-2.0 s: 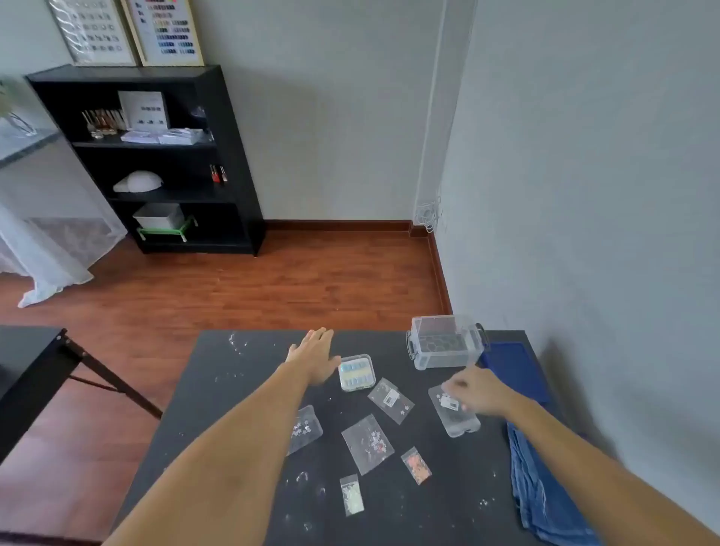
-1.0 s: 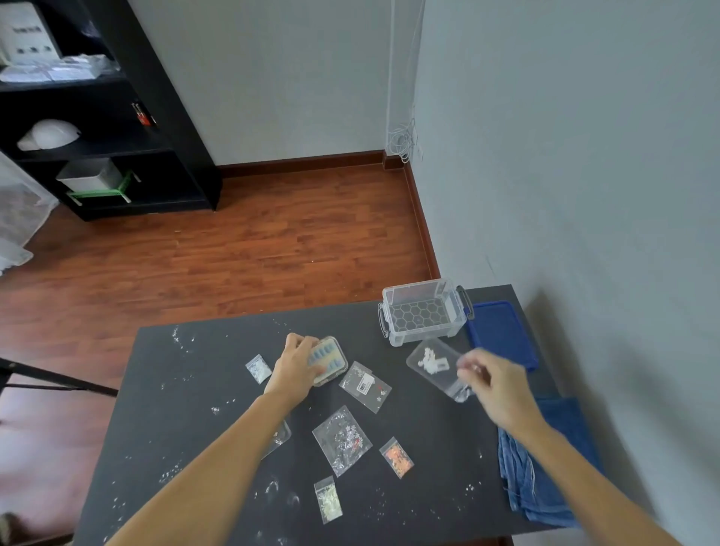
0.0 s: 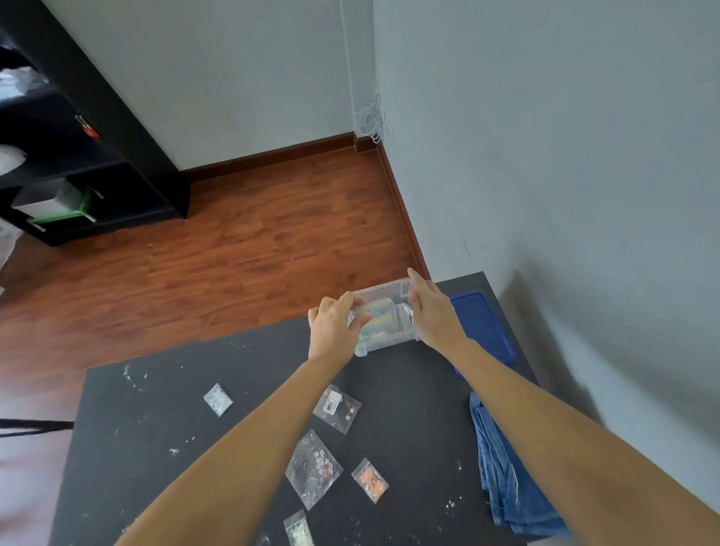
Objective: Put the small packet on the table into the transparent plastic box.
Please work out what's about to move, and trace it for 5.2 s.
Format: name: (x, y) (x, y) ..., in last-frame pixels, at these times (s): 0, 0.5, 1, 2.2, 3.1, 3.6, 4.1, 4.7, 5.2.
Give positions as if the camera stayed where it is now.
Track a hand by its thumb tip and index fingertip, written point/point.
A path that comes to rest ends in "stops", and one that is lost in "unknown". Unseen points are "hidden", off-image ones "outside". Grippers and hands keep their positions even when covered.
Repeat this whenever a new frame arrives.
small clear packet with white label: (336, 408) (336, 408) (336, 408) (391, 309) hidden hidden hidden hidden hidden
tiny whitish glitter packet: (217, 399) (217, 399) (217, 399) (335, 322) hidden hidden hidden hidden hidden
larger clear bag of beads: (314, 468) (314, 468) (314, 468) (314, 468) (314, 468) (319, 470) (316, 412) (380, 323) (370, 332)
small orange packet: (370, 480) (370, 480) (370, 480) (370, 480) (370, 480) (368, 477) (395, 403) (408, 307) (391, 330)
left hand: (365, 310)/(362, 306) (358, 326)/(352, 305) (212, 401)/(200, 377) (344, 316)/(337, 321) (314, 398)/(315, 372) (317, 487)/(317, 426) (313, 391)/(314, 398) (371, 312)/(371, 306) (342, 335)/(337, 302)
right hand: (411, 289)/(411, 270) (415, 296)/(416, 268) (336, 394)/(334, 383) (404, 299)/(395, 304) (400, 365)/(395, 353) (372, 491)/(356, 455) (407, 390)/(397, 401) (416, 302)/(419, 310) (402, 317)/(405, 299)

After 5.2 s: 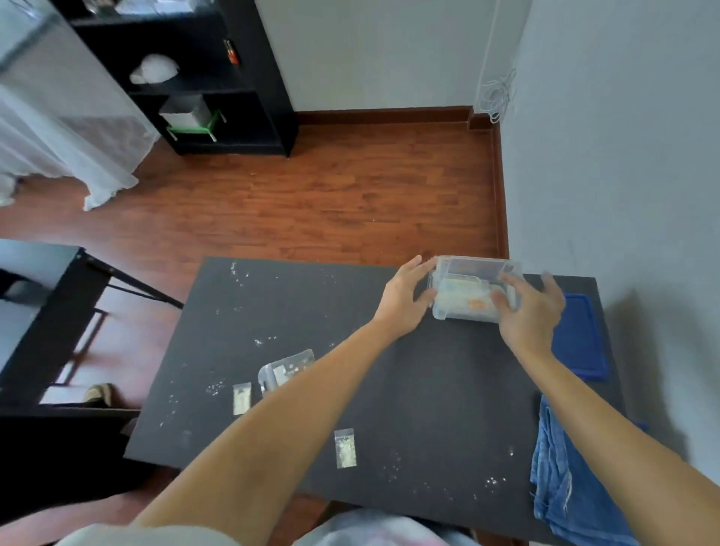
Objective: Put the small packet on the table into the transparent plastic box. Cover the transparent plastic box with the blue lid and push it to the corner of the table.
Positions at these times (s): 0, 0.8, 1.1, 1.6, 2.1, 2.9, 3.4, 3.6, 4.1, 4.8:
transparent plastic box: (472, 289) (472, 289) (472, 289) (472, 289) (472, 289) (472, 289) (476, 291) (476, 298) (466, 310) (471, 307)
blue plastic lid: (578, 335) (578, 335) (578, 335) (578, 335) (578, 335) (578, 335) (554, 322) (557, 286) (464, 292) (474, 293)
small pale green packet: (345, 448) (345, 443) (346, 447) (376, 382) (475, 289) (472, 296) (472, 296) (472, 296) hidden hidden
small pale yellow packet: (242, 399) (232, 402) (228, 410) (266, 383) hidden hidden hidden hidden hidden hidden
clear rounded pouch with white beads: (286, 370) (286, 370) (286, 370) (291, 376) (290, 361) (468, 294) hidden hidden hidden hidden
left hand: (431, 290)/(434, 259) (238, 407)/(244, 373) (234, 409)/(236, 400) (272, 391)/(274, 377) (283, 376)/(275, 357) (457, 287)/(461, 262) (461, 322)/(448, 255) (461, 330)/(448, 254) (445, 293)/(428, 264) (439, 294)/(427, 300)
right hand: (494, 292)/(502, 277) (337, 451)/(335, 410) (344, 447)/(344, 438) (389, 380)/(386, 388) (481, 291)/(487, 290) (527, 290)/(523, 274) (527, 344)/(591, 308) (534, 315)/(589, 264) (478, 328)/(462, 257) (485, 304)/(520, 292)

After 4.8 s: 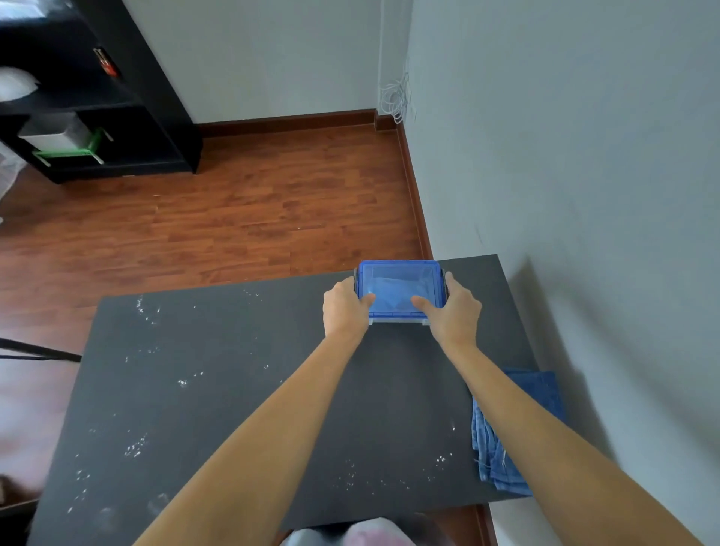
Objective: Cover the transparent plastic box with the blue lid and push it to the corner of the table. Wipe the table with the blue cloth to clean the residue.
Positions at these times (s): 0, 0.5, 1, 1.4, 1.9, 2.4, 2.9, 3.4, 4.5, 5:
transparent plastic box: (399, 302) (436, 288) (467, 278) (469, 272) stops
blue plastic lid: (399, 288) (438, 275) (470, 263) (474, 259) stops
folded blue cloth: (509, 439) (509, 439) (509, 439) (523, 431) (438, 405) (441, 412) (440, 403) (422, 396) (318, 473) (256, 496)
left hand: (368, 295)/(357, 303) (400, 284)/(396, 291) (437, 275)/(433, 278) (369, 341)/(361, 316) (354, 368)/(348, 336) (352, 368)/(347, 336) (353, 368)/(348, 336) (357, 371)/(349, 340) (84, 518)/(45, 504) (74, 527)/(45, 504)
right hand: (411, 296)/(440, 280) (458, 279)/(472, 266) (495, 267)/(511, 252) (494, 375)/(511, 350) (400, 400)/(415, 368) (405, 404)/(419, 372) (402, 398)/(416, 364) (386, 397)/(393, 359) (284, 474)/(289, 433) (222, 518)/(216, 475)

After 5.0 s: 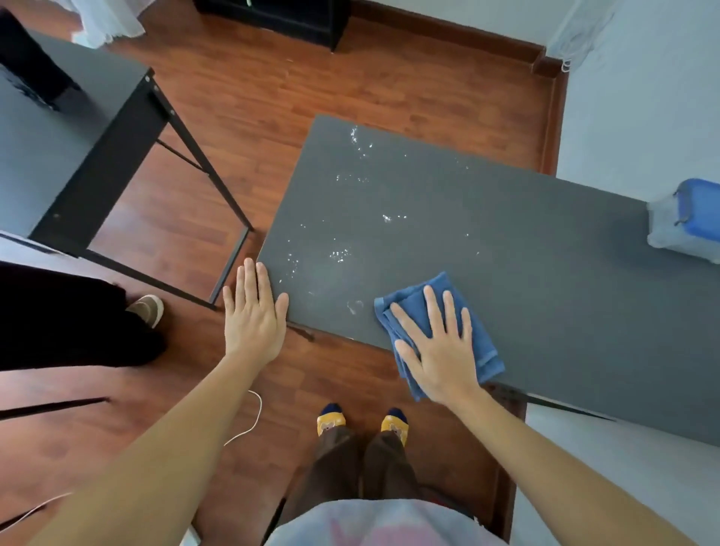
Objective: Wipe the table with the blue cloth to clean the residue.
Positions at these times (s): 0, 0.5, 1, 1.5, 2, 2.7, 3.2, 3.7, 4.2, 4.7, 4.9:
folded blue cloth: (439, 334) (388, 327) (402, 333) (378, 303) (354, 306) (468, 319) (509, 366) (434, 344) (333, 322) (412, 336) (493, 355)
left hand: (280, 295)/(255, 267) (275, 297)/(254, 267) (273, 296)/(253, 265) (265, 301)/(248, 269) (265, 301)/(247, 269) (266, 300)/(251, 268) (266, 302)/(252, 269) (263, 303)/(252, 269) (259, 257)/(263, 232) (315, 258)/(291, 228) (320, 260)/(295, 229)
right hand: (403, 339)/(401, 305) (355, 344)/(346, 313) (368, 348)/(360, 314) (343, 311)/(339, 279) (321, 320)/(312, 289) (435, 300)/(453, 280) (479, 345)/(491, 323) (396, 355)/(392, 324) (293, 340)/(279, 319) (370, 328)/(380, 298) (457, 350)/(462, 320)

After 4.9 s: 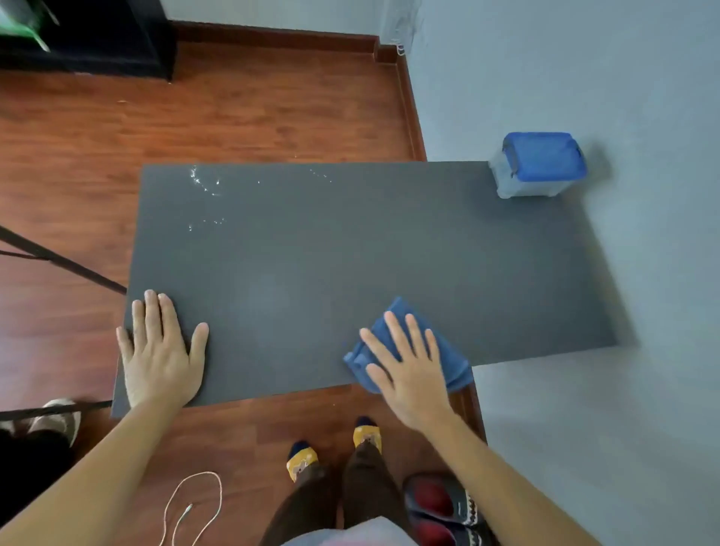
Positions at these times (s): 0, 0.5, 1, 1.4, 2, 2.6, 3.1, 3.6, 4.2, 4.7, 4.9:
folded blue cloth: (407, 351) (361, 344) (335, 276) (364, 242) (279, 259) (198, 224) (192, 216) (414, 223) (387, 207) (361, 244) (251, 296)
left hand: (200, 326)/(160, 301) (203, 320)/(162, 296) (204, 299)/(153, 284) (205, 299)/(154, 284) (192, 308)/(149, 289) (193, 309)/(150, 289) (192, 308)/(150, 289) (191, 308)/(150, 291) (186, 321)/(149, 299) (166, 359)/(131, 335) (166, 362)/(133, 337)
right hand: (372, 362)/(369, 329) (317, 372)/(314, 323) (301, 306)/(282, 268) (321, 254)/(323, 218) (239, 289)/(230, 255) (143, 243)/(145, 201) (139, 236)/(138, 198) (380, 191)/(413, 187) (343, 196)/(366, 176) (314, 227)/(346, 205) (196, 306)/(211, 264)

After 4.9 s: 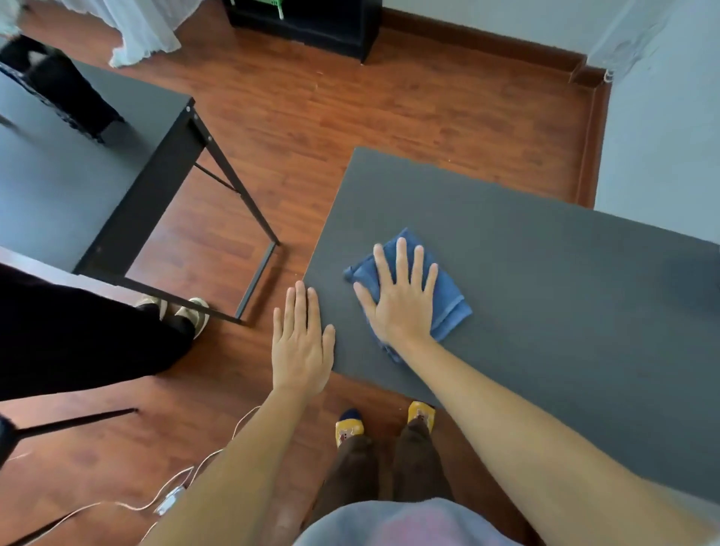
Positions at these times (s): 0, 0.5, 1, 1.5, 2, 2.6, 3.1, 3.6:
folded blue cloth: (407, 295) (425, 332) (548, 349) (570, 311) (551, 249) (633, 395) (656, 411) outside
left hand: (324, 323)/(306, 290) (328, 323)/(307, 292) (423, 317)/(400, 281) (502, 300)/(479, 265) (504, 301)/(481, 264) (502, 303)/(477, 268) stops
right hand: (361, 285)/(383, 252) (382, 315)/(409, 282) (510, 316)/(545, 295) (525, 292)/(545, 260) (512, 232)/(523, 206) (577, 385)/(594, 345) (601, 378)/(629, 350) outside

